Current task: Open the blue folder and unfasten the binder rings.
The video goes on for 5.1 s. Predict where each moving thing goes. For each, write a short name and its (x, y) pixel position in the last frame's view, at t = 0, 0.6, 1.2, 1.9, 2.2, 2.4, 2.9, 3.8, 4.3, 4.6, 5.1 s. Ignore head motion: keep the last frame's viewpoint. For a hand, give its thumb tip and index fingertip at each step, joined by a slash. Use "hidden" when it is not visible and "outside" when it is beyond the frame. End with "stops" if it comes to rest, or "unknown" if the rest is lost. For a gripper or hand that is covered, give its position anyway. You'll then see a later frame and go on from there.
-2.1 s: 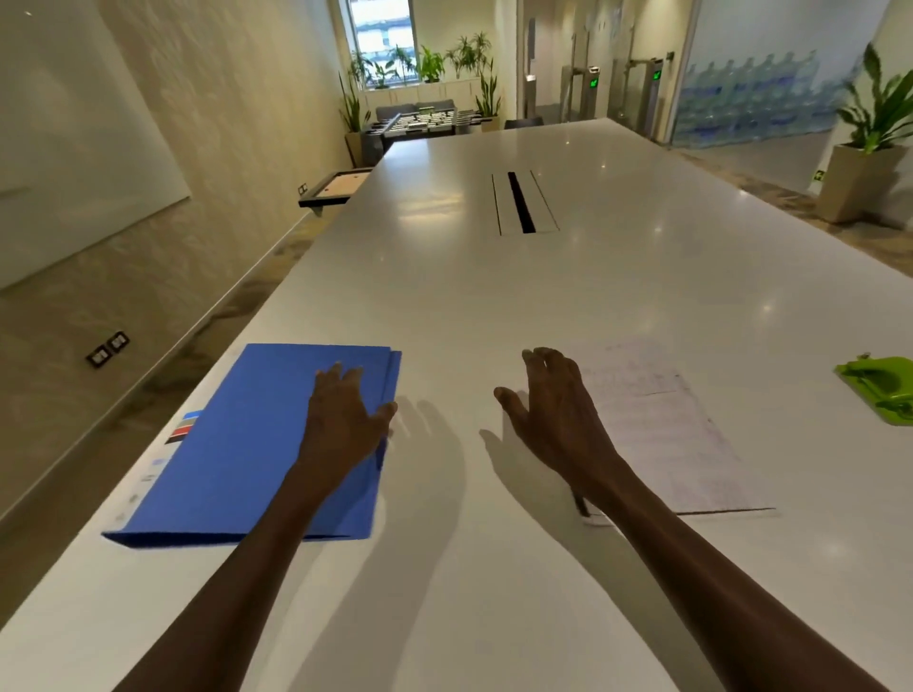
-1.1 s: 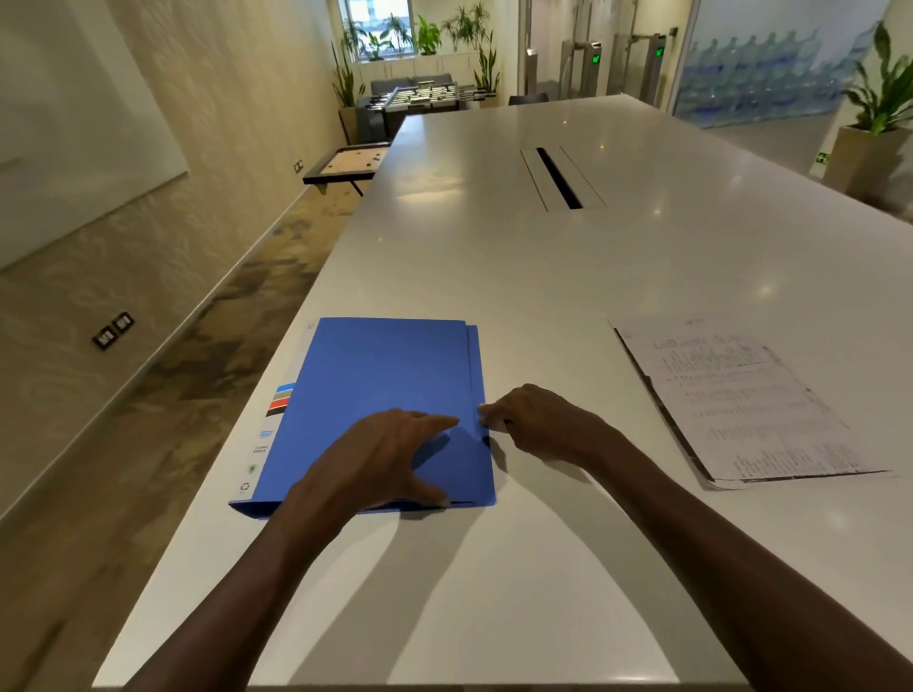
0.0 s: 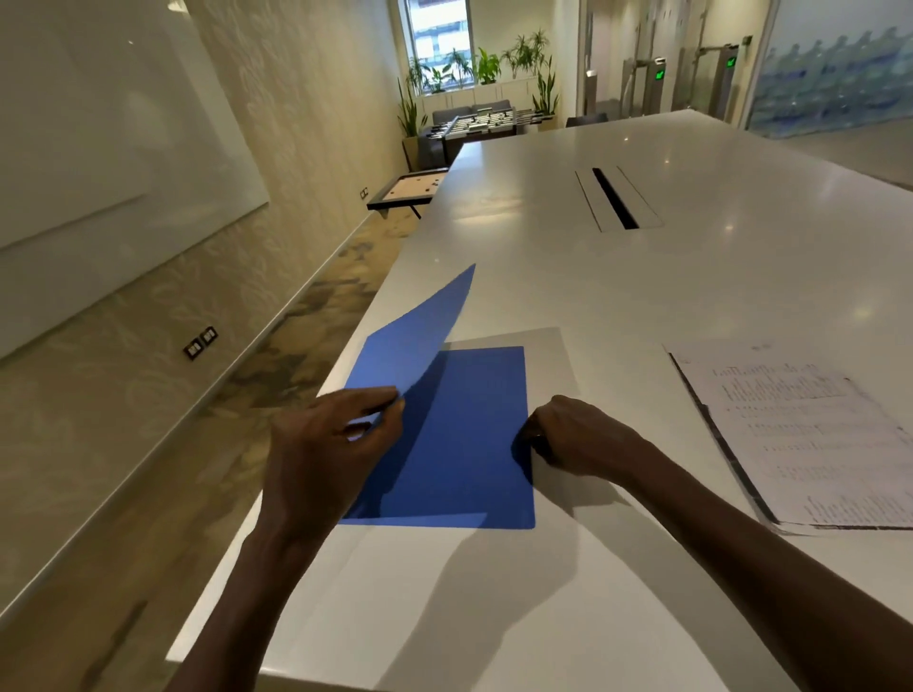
blue ring binder: (435, 428) (336, 429) (334, 439) (343, 440) (342, 425) (348, 427) (344, 430) (346, 433) (343, 431) stops
left hand: (392, 404)/(388, 392) (96, 382)/(98, 385) (185, 457)/(130, 454) (293, 450)/(259, 425) (338, 437)/(339, 420) (342, 435)/(340, 425) (341, 428)/(345, 429) (340, 428)/(340, 432) (337, 433)/(341, 428) (321, 413)/(324, 402) (388, 388)/(401, 376)
right hand: (545, 434)/(519, 439) (498, 459)/(514, 429) (493, 458)/(508, 427) (498, 457)/(510, 430) (494, 445)/(488, 431) (396, 452)/(399, 445) (347, 422)/(355, 438) (359, 424)/(352, 437) (355, 423)/(353, 434) (388, 419)/(378, 416) (470, 391)/(463, 388)

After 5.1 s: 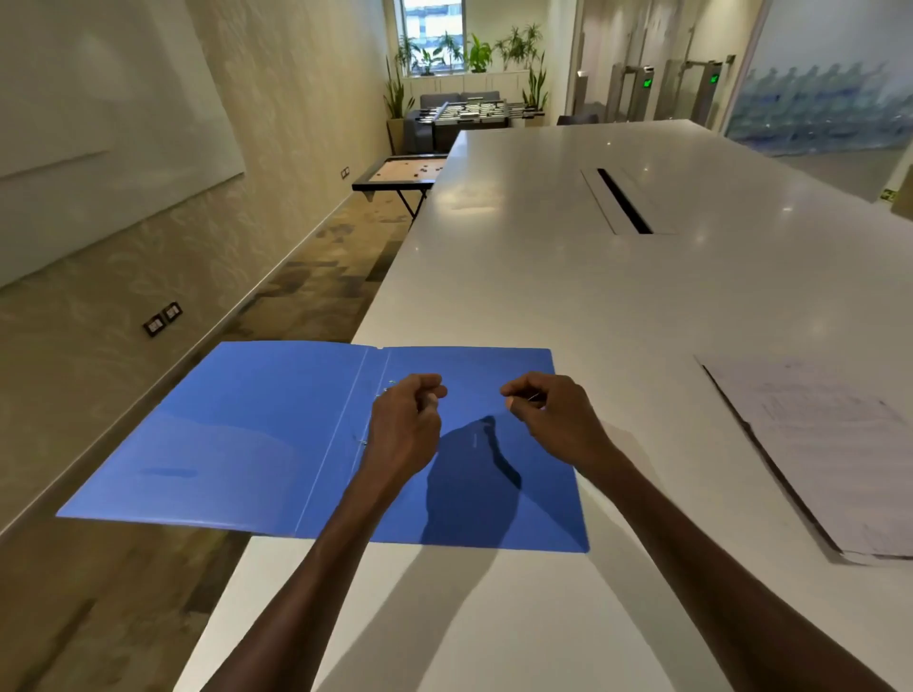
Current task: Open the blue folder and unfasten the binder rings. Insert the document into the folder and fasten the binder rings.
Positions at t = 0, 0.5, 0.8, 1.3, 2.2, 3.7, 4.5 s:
stack of handwritten papers: (825, 449) (825, 449) (825, 449) (825, 456) (817, 451) (799, 296) (819, 337)
left hand: (423, 390)/(435, 377) (630, 400)/(641, 395) (718, 408)/(711, 411) (753, 418)/(764, 420) (760, 409)/(740, 417) (757, 331)/(733, 316) (771, 279)/(800, 210)
right hand: (510, 397)/(503, 394) (710, 388)/(707, 378) (815, 396)/(833, 387) (836, 424)/(904, 428) (841, 406)/(885, 403) (865, 325)/outside (882, 300)/(872, 304)

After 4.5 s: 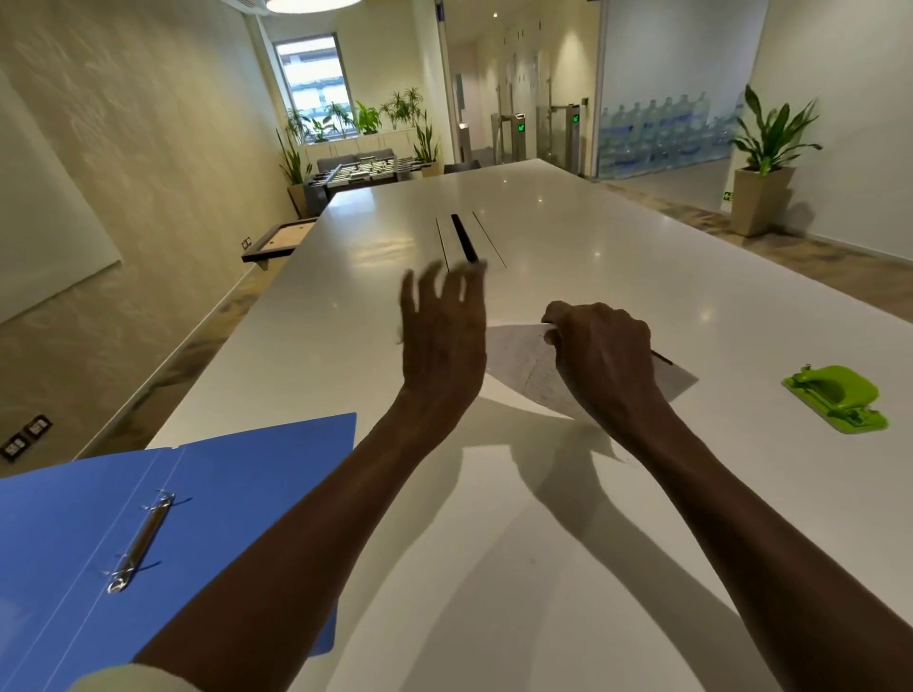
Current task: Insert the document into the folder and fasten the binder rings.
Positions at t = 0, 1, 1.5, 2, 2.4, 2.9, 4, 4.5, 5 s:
stack of handwritten papers: (549, 364) (533, 329) (510, 332) (420, 376) (304, 429) (190, 483) (188, 509) (176, 513) (177, 510)
left hand: (477, 323)/(473, 260) (482, 365)/(465, 351) (462, 369)/(447, 353) (383, 398)/(383, 381) (267, 424)/(282, 420) (159, 454)/(168, 464) (165, 476)/(155, 482) (158, 480)/(151, 482) (147, 509)/(143, 491)
right hand: (562, 328)/(559, 332) (575, 373)/(582, 357) (559, 378)/(567, 361) (474, 354)/(477, 337) (368, 397)/(379, 374) (260, 448)/(278, 420) (234, 468)/(262, 440) stops

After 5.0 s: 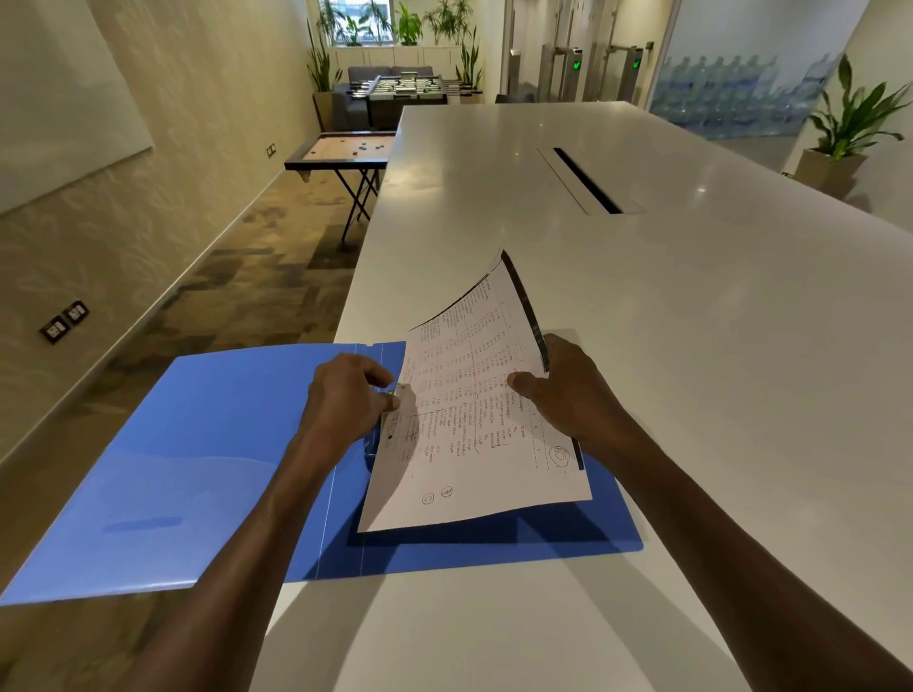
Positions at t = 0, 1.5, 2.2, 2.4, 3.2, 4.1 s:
stack of handwritten papers: (468, 404) (477, 402) (470, 429) stops
left hand: (395, 400)/(387, 383) (388, 434)/(390, 434) (402, 419)/(383, 425) (402, 422)/(382, 429) (372, 426)/(380, 442) (369, 446)/(377, 444)
right hand: (509, 369)/(520, 346) (509, 366)/(517, 344) (515, 392)/(528, 375) (522, 400)/(535, 386) (439, 412)/(436, 418) (403, 442)/(403, 449)

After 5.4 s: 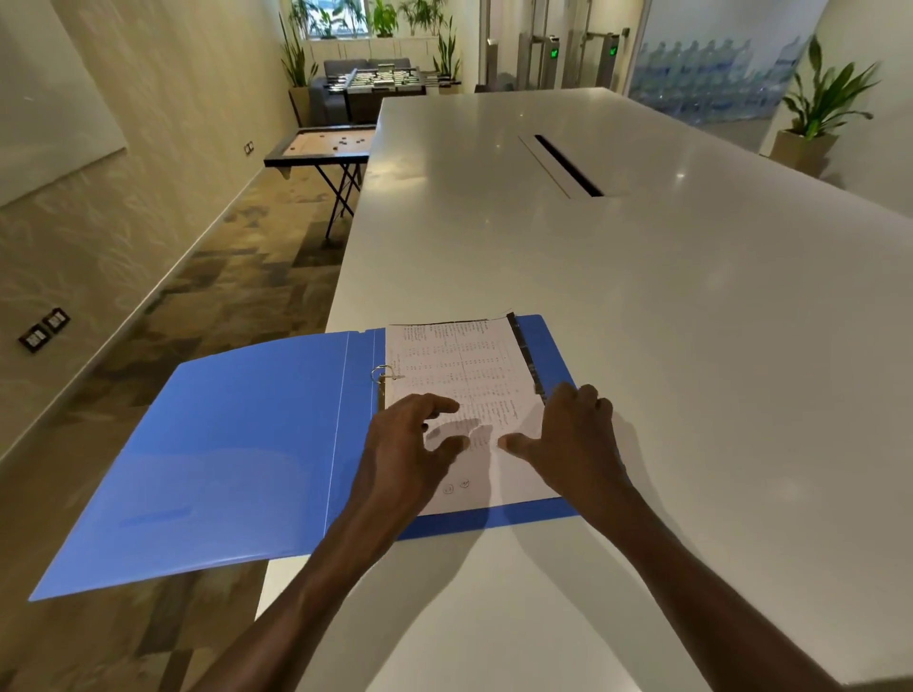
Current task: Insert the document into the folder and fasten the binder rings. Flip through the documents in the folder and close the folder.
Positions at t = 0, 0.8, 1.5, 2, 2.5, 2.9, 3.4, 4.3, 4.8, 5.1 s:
stack of handwritten papers: (464, 411) (461, 404) (455, 407) (449, 405) (451, 403) (454, 401) (454, 403) (407, 407) (398, 418) (399, 415)
left hand: (466, 438)/(456, 401) (482, 458)/(473, 441) (478, 469)/(470, 427) (496, 381)/(497, 417) (505, 395)/(507, 422) (500, 401)/(503, 420) (501, 408)/(496, 413) (222, 384)/(223, 386) (220, 460)/(200, 468) (240, 446)/(195, 465)
right hand: (499, 431)/(550, 399) (509, 449)/(546, 426) (489, 446)/(527, 422) (491, 422)/(515, 370) (494, 418)/(499, 393) (499, 419)/(513, 387) (501, 418)/(518, 390) (496, 428)/(516, 396) stops

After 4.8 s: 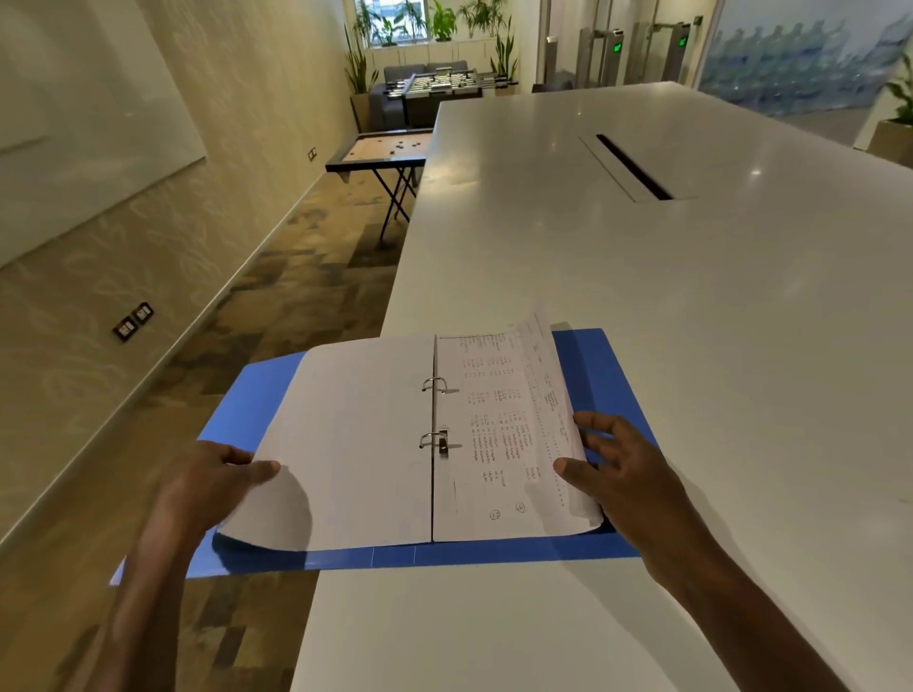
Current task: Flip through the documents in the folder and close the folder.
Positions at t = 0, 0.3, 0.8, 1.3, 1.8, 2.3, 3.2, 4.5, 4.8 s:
left hand: (277, 464)/(258, 471) (295, 452)/(254, 467) (571, 428)/(549, 418) (568, 440)/(537, 420) (496, 408)/(490, 400) (245, 389)/(248, 390) (324, 408)/(307, 412) (545, 409)/(532, 421) (445, 371)/(433, 377)
right hand: (555, 454)/(575, 420) (554, 458)/(576, 425) (551, 454)/(570, 416) (548, 458)/(572, 419) (553, 458)/(579, 419) (572, 446)/(593, 412) (575, 440)/(590, 414) (522, 461)/(557, 408) (530, 458)/(556, 410)

